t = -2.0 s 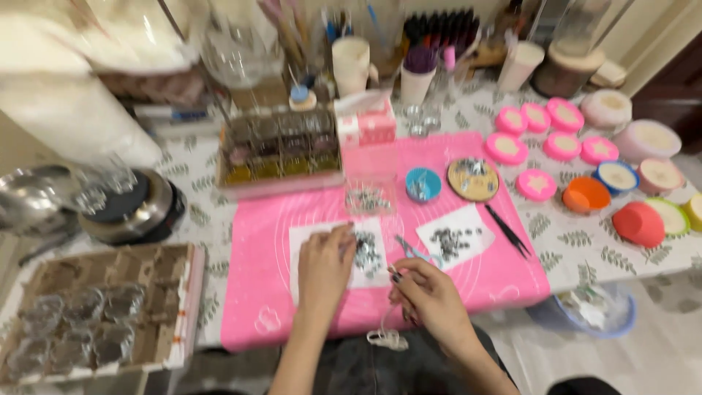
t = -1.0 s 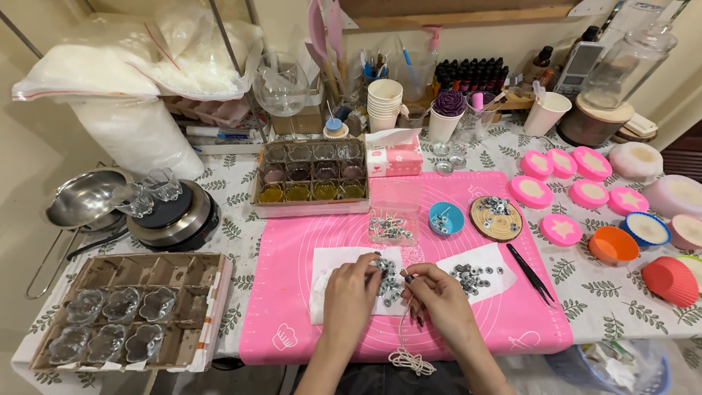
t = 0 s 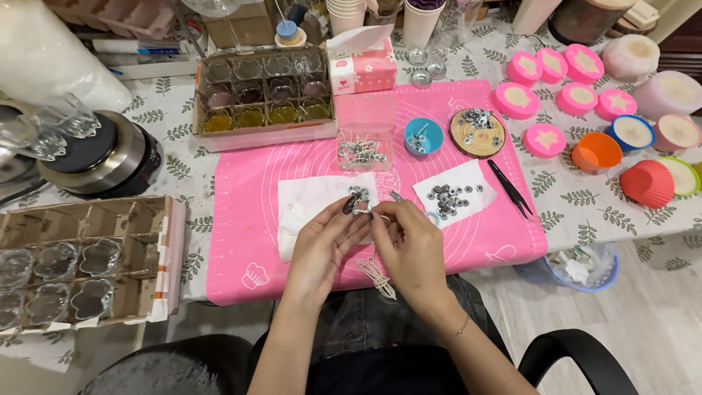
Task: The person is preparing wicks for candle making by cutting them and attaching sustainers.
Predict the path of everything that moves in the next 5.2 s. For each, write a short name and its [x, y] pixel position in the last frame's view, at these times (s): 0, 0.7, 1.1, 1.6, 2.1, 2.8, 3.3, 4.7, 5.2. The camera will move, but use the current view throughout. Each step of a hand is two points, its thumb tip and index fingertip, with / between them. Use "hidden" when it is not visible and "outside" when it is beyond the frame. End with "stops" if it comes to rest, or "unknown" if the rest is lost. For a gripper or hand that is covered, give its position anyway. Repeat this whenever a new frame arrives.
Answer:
white wick string bundle: [377, 278] [375, 277] [371, 275] [370, 278] [369, 283] [383, 322] [384, 313] stops
black tweezers: [509, 188] [509, 188] [509, 188] [509, 188] [509, 188] [509, 188] [510, 183] [404, 234] [396, 216]
small metal wick sustainer: [358, 208] [360, 214] [362, 215] [360, 216] [364, 216] [344, 209] [347, 207] [361, 215] [376, 210]
left hand: [345, 214]/[353, 201] [349, 216]/[356, 204] [351, 219]/[357, 206] [350, 220]/[356, 204] [352, 221]/[349, 205] [334, 218]/[342, 203] [339, 219]/[348, 210] [346, 228]/[360, 213] [375, 225]/[373, 202]
right hand: [374, 219]/[378, 212] [366, 221]/[370, 213] [367, 222]/[370, 211] [366, 220]/[363, 215] [370, 218]/[360, 215] [377, 310]/[363, 302] [512, 195]/[519, 188] [389, 234]/[390, 223] [402, 214]/[392, 211]

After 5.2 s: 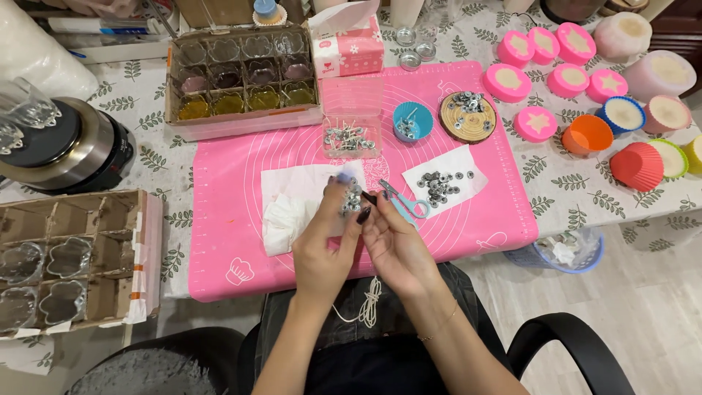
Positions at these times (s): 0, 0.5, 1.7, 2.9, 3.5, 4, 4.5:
black tweezers: [378, 204] [390, 212] [358, 211] [380, 210] [384, 210] [376, 206] [388, 201]
crumpled white tissue: [286, 222] [286, 222] [306, 223] [315, 213] [333, 219] [318, 223] [304, 205]
small metal wick sustainer: [361, 196] [364, 201] [319, 216] hidden hidden hidden hidden
left hand: [359, 213]/[356, 188] [352, 202]/[340, 173] [288, 211]/[275, 203] [320, 214]/[310, 183] [320, 217]/[318, 191] [298, 197]/[307, 187] [277, 198]/[291, 192]
right hand: [387, 200]/[378, 196] [389, 204]/[377, 201] [363, 205]/[348, 204] [366, 210]/[359, 201] [360, 212]/[354, 202] [368, 205]/[358, 199] [382, 197]/[372, 195]

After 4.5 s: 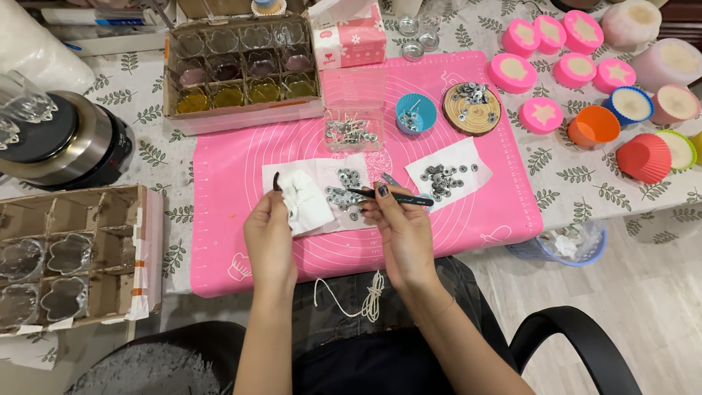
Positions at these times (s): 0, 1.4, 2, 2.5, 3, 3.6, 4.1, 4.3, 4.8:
white wick string bundle: [373, 297] [373, 297] [373, 297] [373, 297] [350, 298] [318, 298] [351, 273] stops
black tweezers: [391, 196] [525, 185] stops
small metal wick sustainer: hidden [323, 201] [353, 189] [345, 202] [256, 202] [298, 202] [320, 206] [324, 207] [329, 211]
left hand: [277, 193]/[292, 187] [307, 198]/[327, 218] [298, 201]/[255, 172] [332, 212]/[332, 193] [245, 213]/[260, 196] [287, 212]/[301, 196] [308, 216]/[323, 200] [313, 216]/[327, 201] [320, 219]/[331, 205]
right hand: [385, 192]/[374, 190] [331, 207]/[330, 194] [362, 190]/[353, 192] [365, 200]/[350, 208] [310, 307]/[293, 296] [338, 256]/[321, 229] [339, 220]/[339, 212] [335, 218]/[335, 208] [340, 220]/[339, 213]

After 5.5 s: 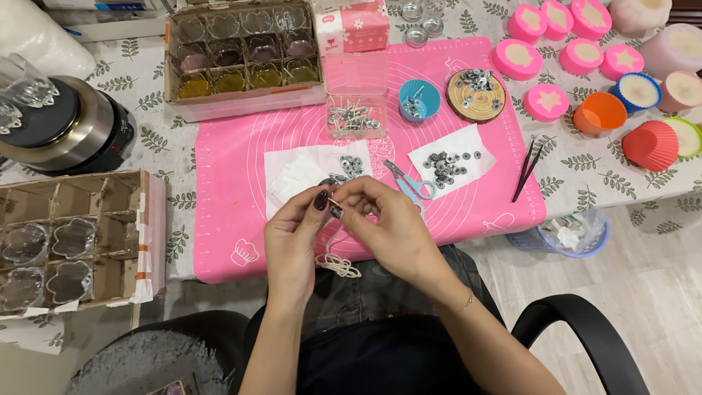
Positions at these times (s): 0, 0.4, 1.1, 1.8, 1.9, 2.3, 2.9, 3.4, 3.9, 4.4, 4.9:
white wick string bundle: [338, 264] [358, 269] [352, 260] [352, 264] [352, 265] [354, 263] [358, 261] [353, 267] [352, 265] [339, 260] [344, 265]
light blue scissors: [410, 187] [410, 187] [410, 187] [410, 187] [410, 187] [410, 187] [409, 190] [391, 185] [398, 177] [352, 227] [353, 223]
small metal wick sustainer: [329, 199] [334, 203] [341, 200] [350, 202] [350, 202] [357, 212] [346, 207] [336, 204] [330, 200] [331, 184] [336, 185]
left hand: [320, 200]/[326, 187] [327, 205]/[330, 191] [328, 212]/[330, 198] [342, 217]/[328, 178] [337, 215]/[327, 182] [339, 215]/[333, 189] [335, 202]/[325, 185] [325, 200]/[318, 185] [320, 198]/[312, 185] [320, 195]/[315, 180] [327, 199]/[317, 181]
right hand: [341, 212]/[335, 200] [343, 207]/[339, 200] [354, 210]/[354, 185] [364, 210]/[365, 179] [366, 210]/[367, 180] [367, 211]/[359, 204] [417, 206]/[423, 184] [404, 199]/[403, 177] [394, 195]/[412, 171] [363, 231]/[336, 239] [363, 229]/[337, 235]

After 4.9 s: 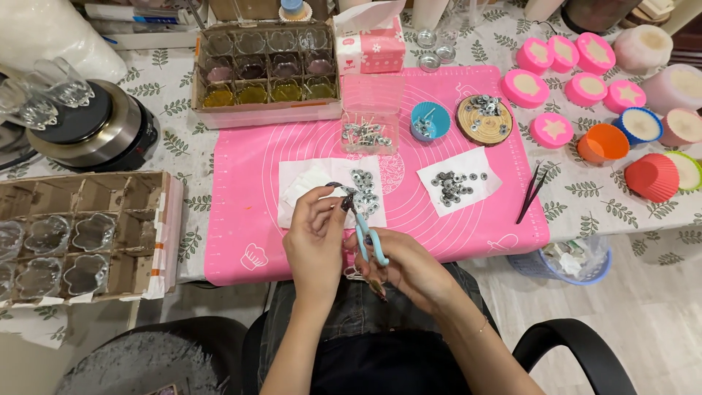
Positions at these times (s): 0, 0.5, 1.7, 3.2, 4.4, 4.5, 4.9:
white wick string bundle: [353, 272] [355, 278] [355, 278] [369, 264] hidden hidden hidden
light blue scissors: [365, 232] [394, 229] [427, 197] stops
crumpled white tissue: [307, 183] [307, 183] [325, 199] [273, 197] stops
small metal wick sustainer: [351, 195] [352, 166] hidden hidden hidden hidden hidden
left hand: [341, 208]/[333, 190] [345, 182]/[335, 164] [285, 208]/[277, 183] [328, 182]/[318, 156] [345, 199]/[353, 180] [346, 198]/[352, 181] [343, 194]/[340, 175]
right hand: [374, 239]/[348, 244] [398, 238]/[361, 230] [325, 311]/[304, 299] [388, 203]/[380, 200] [370, 205]/[368, 193] [368, 205]/[366, 191] [362, 205]/[371, 178]

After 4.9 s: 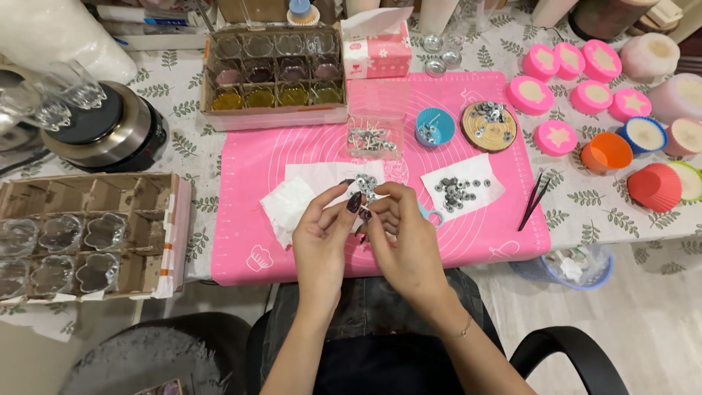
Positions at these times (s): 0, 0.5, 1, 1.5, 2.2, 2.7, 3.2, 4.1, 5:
white wick string bundle: hidden hidden hidden hidden [397, 204] [393, 205] [392, 203] [387, 194] hidden
light blue scissors: [429, 215] [429, 215] [429, 215] [429, 215] [416, 186] [416, 197] [418, 185] [372, 210] [392, 220]
small metal wick sustainer: [363, 212] [358, 199] [358, 171] [357, 169] [349, 176] [343, 180] [342, 179] [348, 179] [349, 156]
left hand: [351, 205]/[348, 185] [350, 190]/[345, 172] [353, 163]/[347, 137] [345, 166]/[335, 143] [340, 171]/[334, 158] [337, 174]/[332, 159] [333, 178]/[320, 158] [337, 180]/[325, 166] [340, 158]/[329, 141]
right hand: [370, 217]/[379, 190] [365, 206]/[365, 191] [369, 181]/[361, 177] [365, 175]/[361, 171] [416, 189]/[420, 178] [421, 220]/[428, 200] [424, 206]/[435, 178] [380, 221]/[354, 216] [394, 242]/[368, 216]

